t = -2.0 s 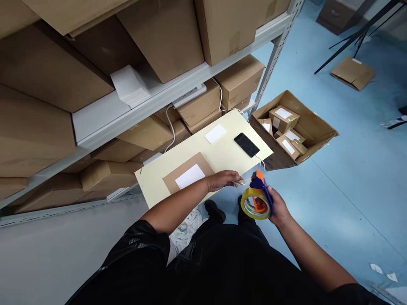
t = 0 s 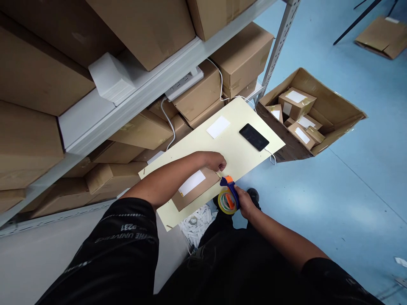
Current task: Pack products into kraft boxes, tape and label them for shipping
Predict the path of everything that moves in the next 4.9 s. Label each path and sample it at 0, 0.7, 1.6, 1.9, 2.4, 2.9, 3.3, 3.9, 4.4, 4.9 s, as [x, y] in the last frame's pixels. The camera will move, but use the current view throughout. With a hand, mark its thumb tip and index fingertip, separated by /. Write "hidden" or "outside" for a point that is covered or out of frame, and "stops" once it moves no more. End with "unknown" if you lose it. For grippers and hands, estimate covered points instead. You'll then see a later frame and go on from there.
orange and blue tape dispenser: [228, 196] [228, 198] [222, 178] [218, 206] [226, 184] [222, 179] [219, 175] [223, 182] [217, 159] [220, 195]
small kraft box: [193, 184] [193, 184] [182, 182] [183, 181] [175, 192] [171, 186] [169, 188] [168, 178] [174, 174] [169, 163]
left hand: [215, 172]/[220, 172] [217, 183]/[220, 179] [205, 175]/[200, 155] [206, 170]/[197, 152] [199, 202]/[193, 177] [205, 197]/[195, 175] [199, 200]/[194, 175] [209, 175]/[190, 159] [194, 199]/[192, 175] [206, 182]/[188, 166]
right hand: [233, 185]/[231, 190] [232, 186]/[231, 193] [226, 167]/[219, 173] [222, 189]/[216, 195] [221, 172]/[219, 178] unknown

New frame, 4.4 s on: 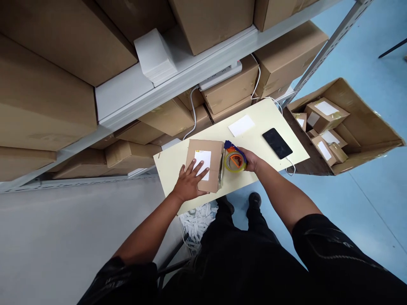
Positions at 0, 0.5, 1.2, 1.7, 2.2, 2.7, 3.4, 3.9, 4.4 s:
orange and blue tape dispenser: [235, 158] [231, 194] [239, 177] [233, 174] [233, 213] [236, 210] [253, 159] stops
small kraft box: [203, 165] [202, 157] [201, 161] [204, 172] [199, 165] [200, 166] [197, 170] [196, 174] [197, 178]
left hand: [206, 192]/[208, 169] [222, 178]/[207, 158] [213, 176]/[204, 154] [206, 200]/[207, 173] [215, 187]/[203, 164] [216, 187]/[203, 164] [203, 167]/[198, 155] [180, 171]/[181, 173] [173, 164]/[179, 171]
right hand: [236, 147]/[230, 153] [238, 183]/[229, 186] [241, 168]/[234, 173] [233, 163]/[228, 167] [234, 195]/[231, 201] [229, 199]/[232, 203] [241, 179]/[243, 175] [219, 161]/[219, 168] [208, 153]/[214, 159]

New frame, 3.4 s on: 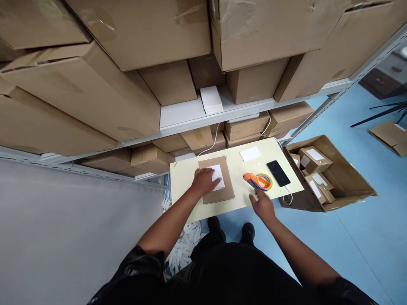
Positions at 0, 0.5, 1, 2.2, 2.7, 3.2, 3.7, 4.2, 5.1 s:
small kraft box: [216, 180] [213, 184] [214, 187] [219, 172] [218, 174] [213, 178] stops
white shipping label: [250, 154] [250, 154] [250, 154] [250, 154] [247, 152] [250, 148] [253, 150] [257, 151] [236, 147]
left hand: [221, 178]/[217, 169] [199, 179]/[197, 181] [196, 171]/[197, 179] [196, 184]/[193, 180] [201, 174]/[199, 168] [245, 152]/[245, 152] [255, 156]/[256, 153] [254, 154]/[253, 155] [234, 144]/[233, 148]
right hand: [249, 195]/[250, 193] [233, 176]/[231, 183] [227, 168]/[229, 174] [256, 157]/[249, 150] [251, 158]/[252, 151] [257, 154]/[255, 150] [272, 156]/[269, 155] [268, 156]/[265, 156] [246, 154]/[241, 149]

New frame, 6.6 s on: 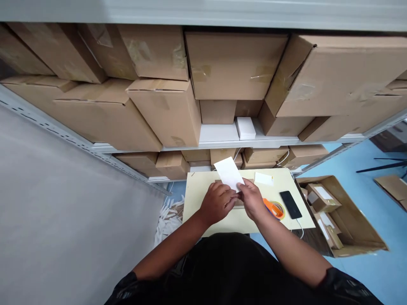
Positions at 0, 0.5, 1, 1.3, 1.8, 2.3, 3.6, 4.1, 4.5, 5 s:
white shipping label: [230, 174] [223, 193] [232, 192] [231, 198] [237, 187] [240, 205] [240, 205] [240, 205] [237, 197] [228, 191]
left hand: [234, 197]/[234, 195] [205, 185]/[206, 186] [204, 184]/[205, 187] [212, 187]/[214, 196] [226, 203]/[227, 203] [218, 188]/[222, 192] [224, 192]/[223, 198] [226, 192]/[224, 199] [230, 189]/[229, 195] [229, 195]/[227, 199]
right hand: [237, 183]/[234, 179] [230, 199]/[229, 196] [238, 201]/[235, 195] [246, 204]/[240, 197] [250, 187]/[244, 180] [243, 192]/[242, 192] [240, 193]/[239, 194] [240, 194]/[239, 195] [234, 192]/[233, 188] [229, 198]/[230, 198]

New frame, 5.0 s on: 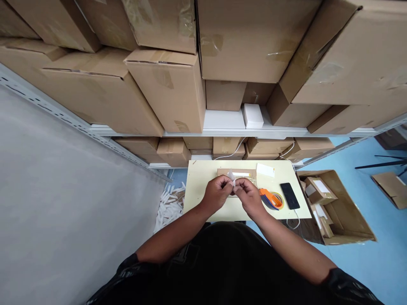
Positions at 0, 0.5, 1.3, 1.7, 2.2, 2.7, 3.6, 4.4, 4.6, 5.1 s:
small kraft box: [237, 181] [237, 181] [237, 181] [237, 181] [237, 181] [237, 181] [239, 180] [237, 183] [240, 184] [241, 199]
white shipping label: [233, 180] [223, 181] [220, 179] [221, 181] [229, 181] [231, 188] [237, 179] [238, 180] [239, 179] [233, 190]
label backing paper: hidden [209, 183] [129, 226] [172, 189] hidden hidden hidden hidden hidden hidden
left hand: [233, 184]/[231, 187] [205, 187]/[205, 190] [144, 221]/[144, 221] [165, 190]/[166, 193] [154, 189]/[152, 187] [221, 178]/[218, 181] [227, 179]/[226, 177] [222, 185]/[218, 179] [222, 184]/[221, 179] [218, 210]/[213, 201]
right hand: [233, 187]/[234, 186] [234, 179]/[235, 182] [231, 181]/[233, 180] [237, 188]/[239, 188] [247, 189]/[247, 188] [248, 187]/[246, 183] [249, 179]/[249, 177] [255, 183]/[253, 181] [257, 181]/[254, 178] [252, 182]/[244, 178]

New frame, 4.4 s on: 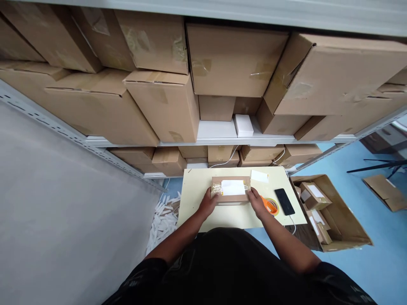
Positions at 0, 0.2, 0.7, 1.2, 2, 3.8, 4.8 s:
small kraft box: [231, 190] [233, 190] [229, 201] [215, 240] [335, 232] [382, 236] hidden
white shipping label: [233, 187] [234, 186] [228, 197] [213, 234] [329, 225] hidden hidden
left hand: [217, 193]/[214, 187] [216, 191]/[216, 187] [212, 218]/[208, 209] [193, 279]/[189, 257] [302, 224]/[292, 214] [275, 208]/[270, 207] outside
right hand: [249, 189]/[248, 187] [251, 187]/[249, 185] [246, 188]/[238, 185] [234, 219]/[226, 210] [365, 243]/[344, 228] [337, 207]/[328, 207] [245, 254]/[242, 250]

